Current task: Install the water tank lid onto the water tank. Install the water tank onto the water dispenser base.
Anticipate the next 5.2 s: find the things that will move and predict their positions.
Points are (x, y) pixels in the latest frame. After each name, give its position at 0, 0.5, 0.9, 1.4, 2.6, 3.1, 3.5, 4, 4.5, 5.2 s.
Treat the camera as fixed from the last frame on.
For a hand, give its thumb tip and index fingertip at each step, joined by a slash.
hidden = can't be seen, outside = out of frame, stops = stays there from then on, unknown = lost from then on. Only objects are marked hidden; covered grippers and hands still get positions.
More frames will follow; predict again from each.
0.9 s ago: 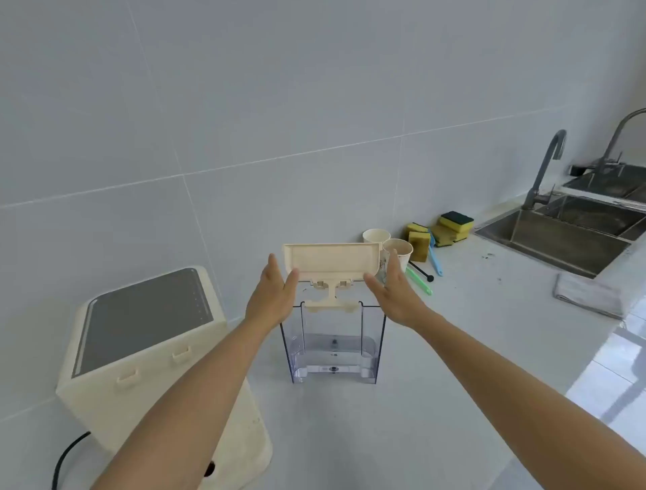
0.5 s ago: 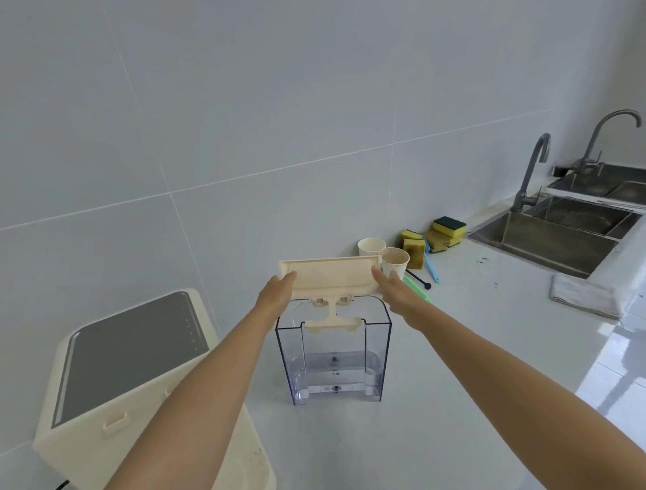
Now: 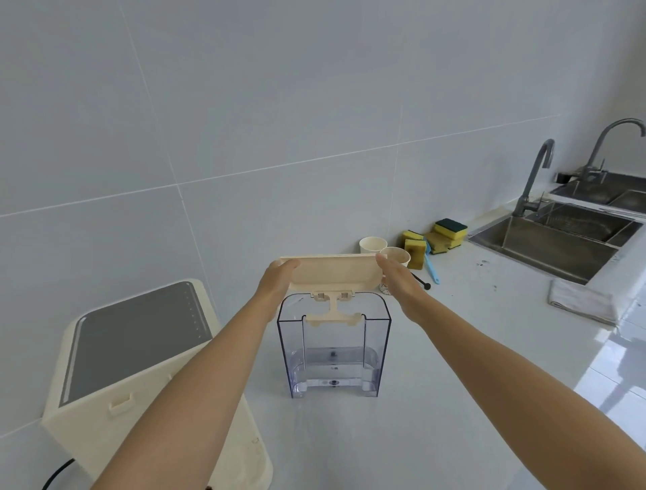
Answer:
cream plastic tank lid: (331, 273) (333, 293) (334, 306) (333, 305) (333, 318) (330, 322) (338, 312) (336, 324) (337, 334) (354, 340)
clear plastic water tank: (334, 352) (334, 352) (334, 352) (336, 357) (343, 381) (332, 387) (335, 393) (342, 392) (353, 390) (361, 403)
left hand: (297, 260)/(288, 262) (294, 295)/(275, 289) (303, 330)/(275, 312) (301, 320)/(267, 320) (308, 287)/(314, 298) (318, 292)/(325, 302) (359, 322)/(329, 303) (371, 398)/(352, 374) (318, 359)/(316, 331) (321, 387)/(280, 335)
right hand: (377, 254)/(370, 260) (376, 289)/(378, 289) (372, 315)/(379, 316) (379, 296)/(394, 287) (339, 335)/(363, 343) (339, 339)/(357, 355) (330, 281)/(333, 268) (313, 303)/(316, 299) (353, 319)/(358, 305) (384, 371)/(402, 306)

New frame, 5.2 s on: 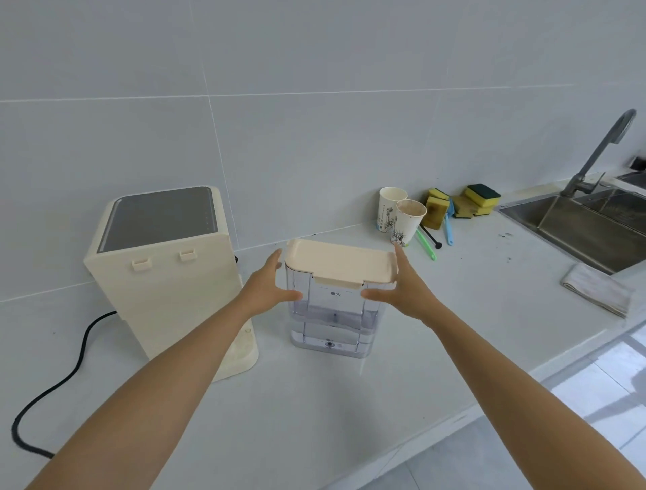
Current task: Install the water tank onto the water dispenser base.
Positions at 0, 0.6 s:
left hand: (304, 295)/(279, 248) (306, 315)/(298, 278)
right hand: (359, 291)/(394, 243) (355, 328)/(374, 303)

